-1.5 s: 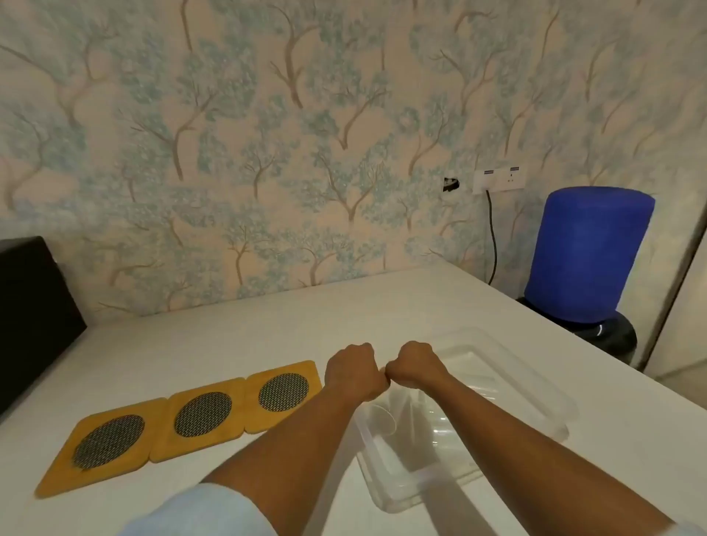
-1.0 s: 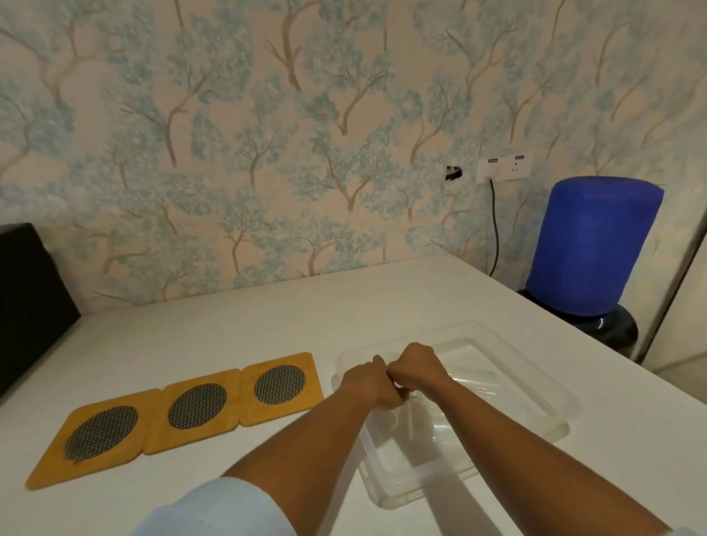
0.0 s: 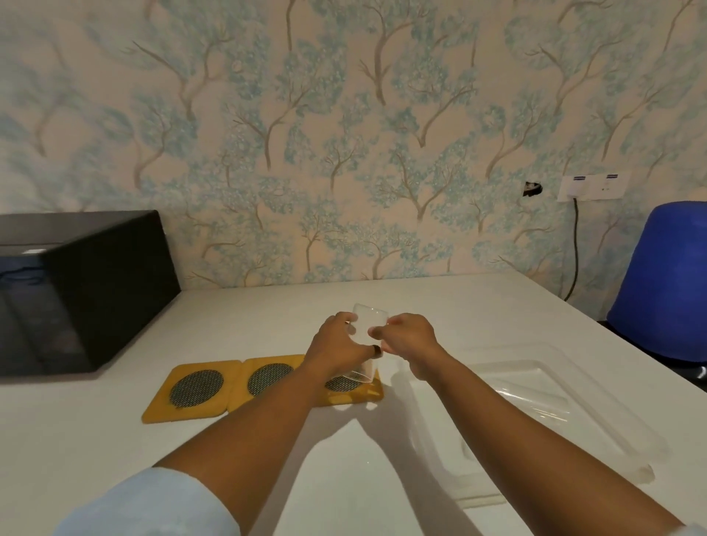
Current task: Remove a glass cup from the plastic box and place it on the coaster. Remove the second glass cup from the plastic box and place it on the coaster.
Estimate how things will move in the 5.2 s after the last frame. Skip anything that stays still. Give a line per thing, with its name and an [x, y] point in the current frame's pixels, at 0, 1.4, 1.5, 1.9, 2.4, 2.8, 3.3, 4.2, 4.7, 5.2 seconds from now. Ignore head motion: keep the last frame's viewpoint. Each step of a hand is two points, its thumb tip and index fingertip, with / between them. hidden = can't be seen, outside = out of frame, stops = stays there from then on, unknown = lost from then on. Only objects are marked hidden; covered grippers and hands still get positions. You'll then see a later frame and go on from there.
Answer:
clear glass cup: [365, 343] [189, 359] stops
clear glass cup: [495, 436] [495, 436] [495, 436] [495, 436] [495, 436] [495, 436] [495, 436] [477, 431] [450, 380] [356, 345]
left hand: [382, 348]/[356, 316] [202, 374]/[179, 339] [199, 373]/[176, 341] [197, 372]/[172, 342] [207, 335]/[167, 302] [274, 330]/[261, 301] [388, 351]/[388, 346] [474, 402]/[470, 411] [435, 334]/[432, 347] [357, 314]/[345, 310]
right hand: [368, 330]/[378, 331] [192, 363]/[204, 340] [188, 363]/[201, 340] [188, 373]/[197, 349] [223, 346]/[242, 320] [302, 329]/[316, 315] [414, 351]/[428, 347] [488, 455]/[477, 404] [428, 372]/[443, 341] [341, 341]/[359, 320]

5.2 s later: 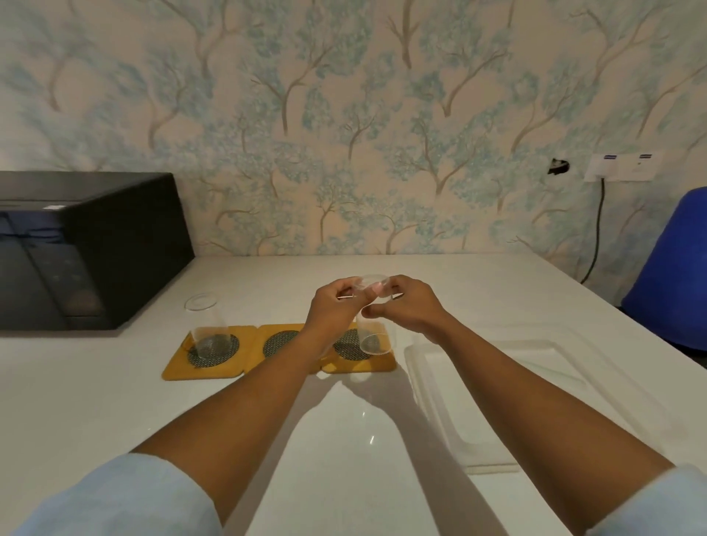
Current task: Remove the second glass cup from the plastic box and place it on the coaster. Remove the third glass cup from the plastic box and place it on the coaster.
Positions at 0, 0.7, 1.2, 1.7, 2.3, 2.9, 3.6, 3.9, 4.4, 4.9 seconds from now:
clear glass cup: [373, 316] [293, 315] [283, 323] [289, 320] [281, 323] stops
clear glass cup: [549, 378] [549, 378] [549, 378] [549, 378] [549, 378] [549, 378] [523, 374] [519, 373] [475, 319] [405, 296]
left hand: [379, 284]/[366, 281] [304, 296]/[285, 281] [288, 304]/[270, 289] [292, 297]/[266, 283] [331, 292]/[312, 272] [457, 322]/[442, 302] [516, 375]/[504, 386] [519, 378]/[504, 377] [479, 311]/[457, 317] [415, 286]/[390, 279]
right hand: [362, 311]/[378, 291] [290, 315]/[299, 297] [281, 321]/[290, 300] [288, 322]/[305, 294] [343, 306]/[362, 286] [466, 323]/[490, 305] [544, 398]/[537, 373] [534, 394]/[533, 371] [461, 332]/[492, 321] [388, 305]/[413, 295]

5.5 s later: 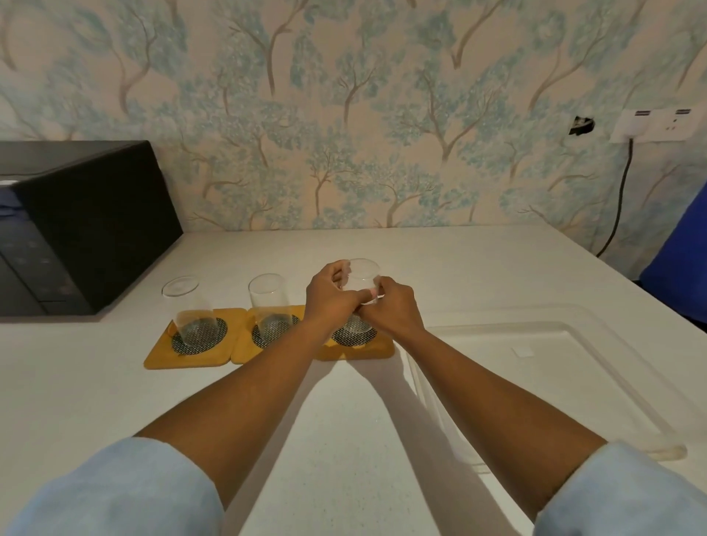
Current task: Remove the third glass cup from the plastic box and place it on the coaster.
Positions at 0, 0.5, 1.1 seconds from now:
left hand: [376, 292]/[348, 263] [364, 300]/[336, 273] [361, 304]/[326, 279]

